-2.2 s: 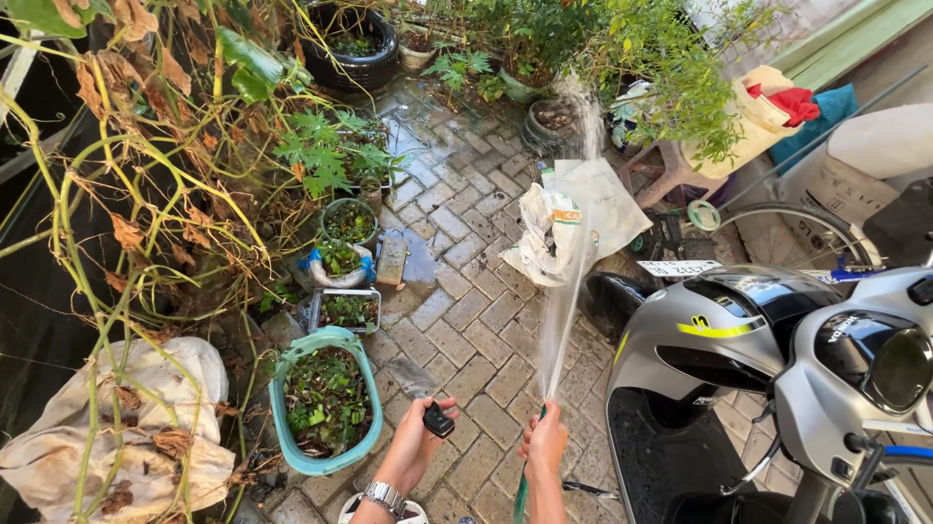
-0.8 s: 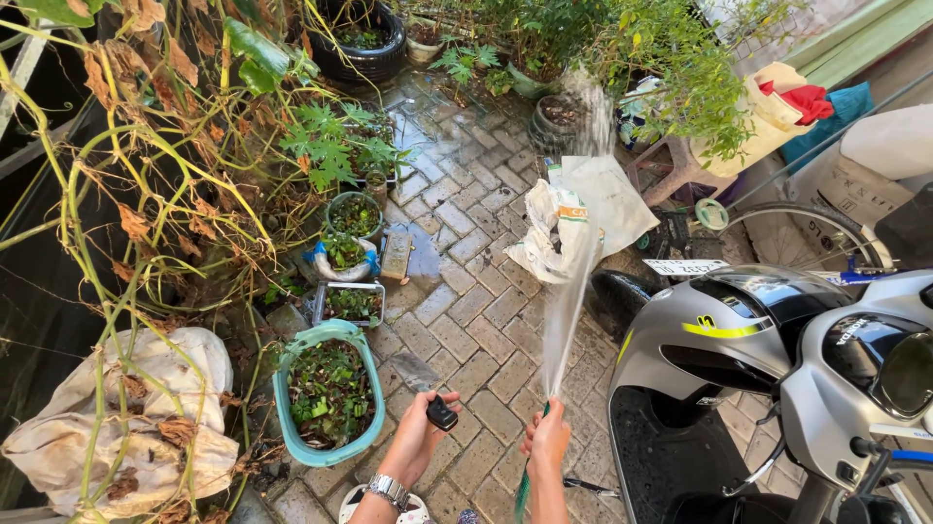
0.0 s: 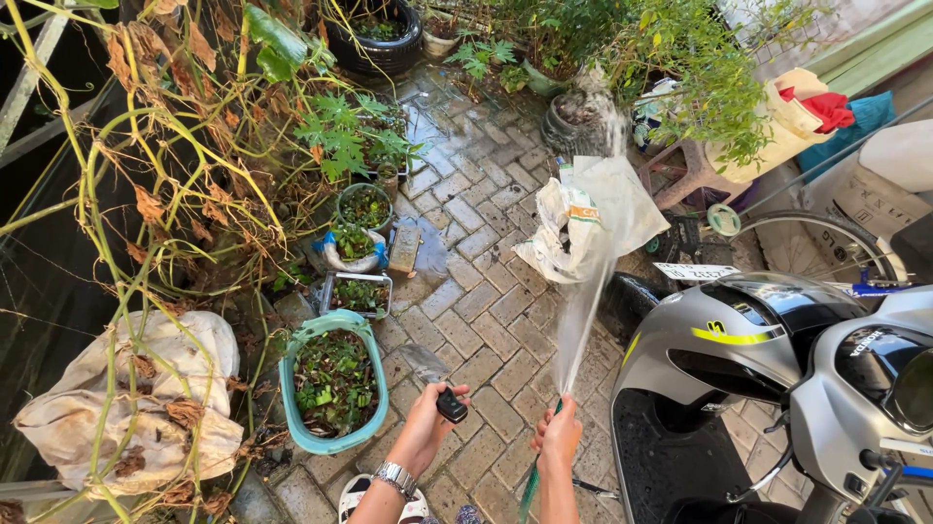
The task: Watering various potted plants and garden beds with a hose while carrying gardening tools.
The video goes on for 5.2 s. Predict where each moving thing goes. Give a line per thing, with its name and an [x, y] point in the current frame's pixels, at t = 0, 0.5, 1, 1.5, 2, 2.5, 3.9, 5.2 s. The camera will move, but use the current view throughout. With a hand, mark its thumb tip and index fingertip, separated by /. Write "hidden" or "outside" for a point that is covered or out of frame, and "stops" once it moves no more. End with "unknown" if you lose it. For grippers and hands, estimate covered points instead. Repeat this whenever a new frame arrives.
right hand: [571, 393]/[551, 417] [572, 395]/[552, 421] [567, 395]/[545, 419] [572, 395]/[551, 420] [570, 379]/[551, 405] [571, 379]/[552, 405] [571, 377]/[553, 403] [552, 369]/[537, 398]

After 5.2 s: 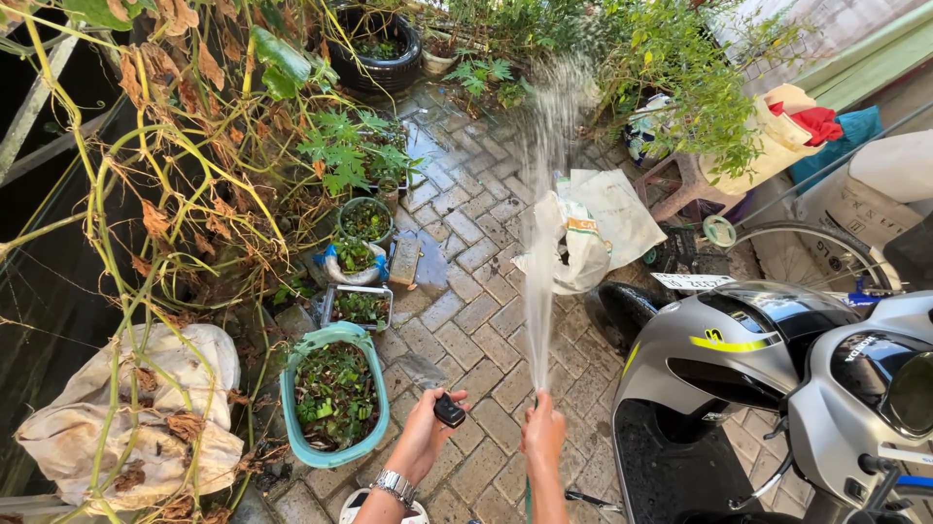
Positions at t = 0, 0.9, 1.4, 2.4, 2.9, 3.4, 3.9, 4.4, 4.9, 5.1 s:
right hand: [547, 389]/[532, 419] [542, 382]/[528, 413] [542, 382]/[529, 414] [562, 388]/[546, 414] [564, 387]/[548, 414] [531, 377]/[522, 411] [527, 379]/[520, 413] [535, 377]/[525, 410] [557, 382]/[541, 411] [563, 382]/[546, 409]

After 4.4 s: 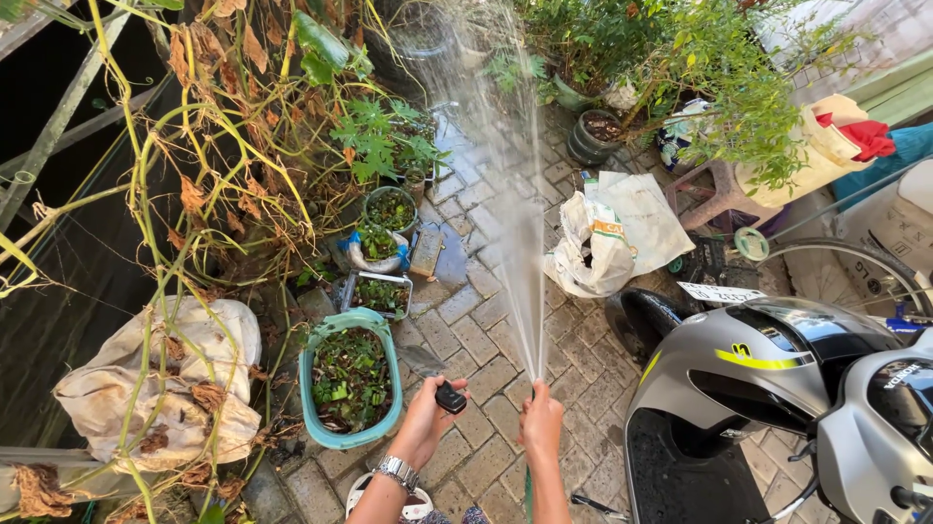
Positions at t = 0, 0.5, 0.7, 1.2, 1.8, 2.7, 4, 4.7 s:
green garden hose: [528, 485] [540, 485] [541, 486] [537, 485] [535, 484] [543, 488] [515, 501] [486, 517]
garden trowel with black handle: [436, 380] [439, 380] [441, 379] [441, 379] [443, 375] [441, 386] [394, 383] [295, 410]
left hand: [438, 376]/[460, 382] [441, 377]/[463, 383] [442, 374]/[462, 382] [443, 374]/[465, 381] [445, 372]/[465, 380] [441, 380]/[464, 388] [395, 381]/[414, 382] [295, 406]/[309, 405]
right hand: [542, 378]/[530, 410] [564, 383]/[547, 411] [570, 384]/[552, 410] [567, 383]/[549, 410] [566, 383]/[547, 410] [593, 403]/[569, 422] [517, 397]/[506, 431] [451, 431]/[465, 453]

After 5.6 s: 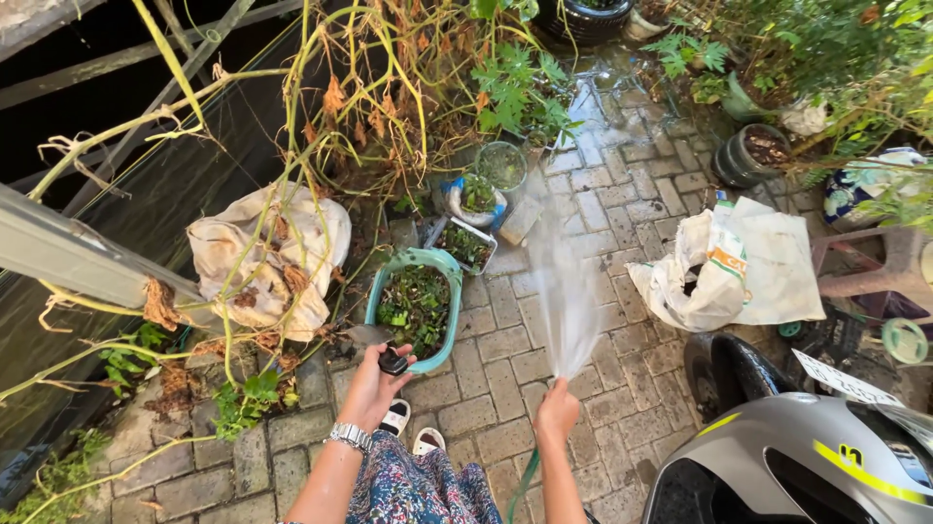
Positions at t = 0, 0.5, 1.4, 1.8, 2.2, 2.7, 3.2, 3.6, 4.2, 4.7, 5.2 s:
green garden hose: [528, 473] [553, 455] [563, 458] [566, 457] [580, 454] [594, 450] [611, 441] [580, 430] [592, 427] [537, 417] [407, 434]
garden trowel with black handle: [380, 346] [394, 343] [408, 342] [409, 340] [410, 343] [416, 344] [422, 339] [430, 338] [432, 332] [360, 326] [187, 401]
left hand: [380, 346]/[391, 348] [395, 339]/[407, 343] [407, 339]/[418, 345] [409, 336]/[422, 340] [410, 339]/[425, 345] [414, 340]/[437, 348] [422, 336]/[440, 343] [430, 336]/[449, 344] [431, 329]/[450, 336] [359, 324]/[373, 325] [170, 400]/[185, 398]
right hand: [564, 376]/[542, 405] [590, 361]/[568, 387] [596, 359]/[578, 386] [605, 362]/[583, 388] [631, 363]/[605, 382] [651, 362]/[624, 380] [668, 352]/[642, 372] [634, 343]/[610, 366] [645, 342]/[623, 366] [548, 329]/[540, 361] [368, 361]/[382, 397]

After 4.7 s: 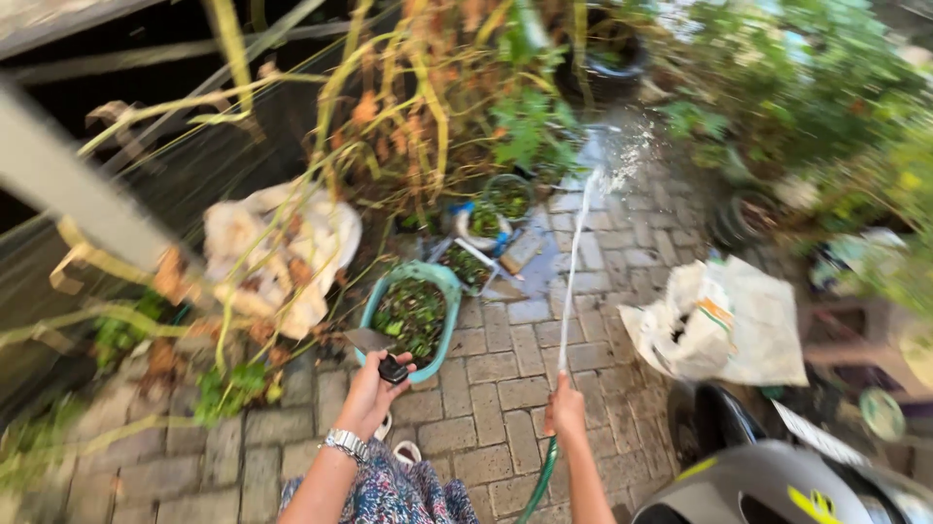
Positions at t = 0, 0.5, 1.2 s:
green garden hose: [550, 460] [416, 468] [288, 503]
garden trowel with black handle: [380, 354] [206, 416] [231, 432]
left hand: [381, 351]/[393, 353] [191, 414]/[205, 413] [241, 400]/[239, 407]
right hand: [564, 369]/[555, 402] [382, 390]/[393, 428] [263, 461]/[287, 495]

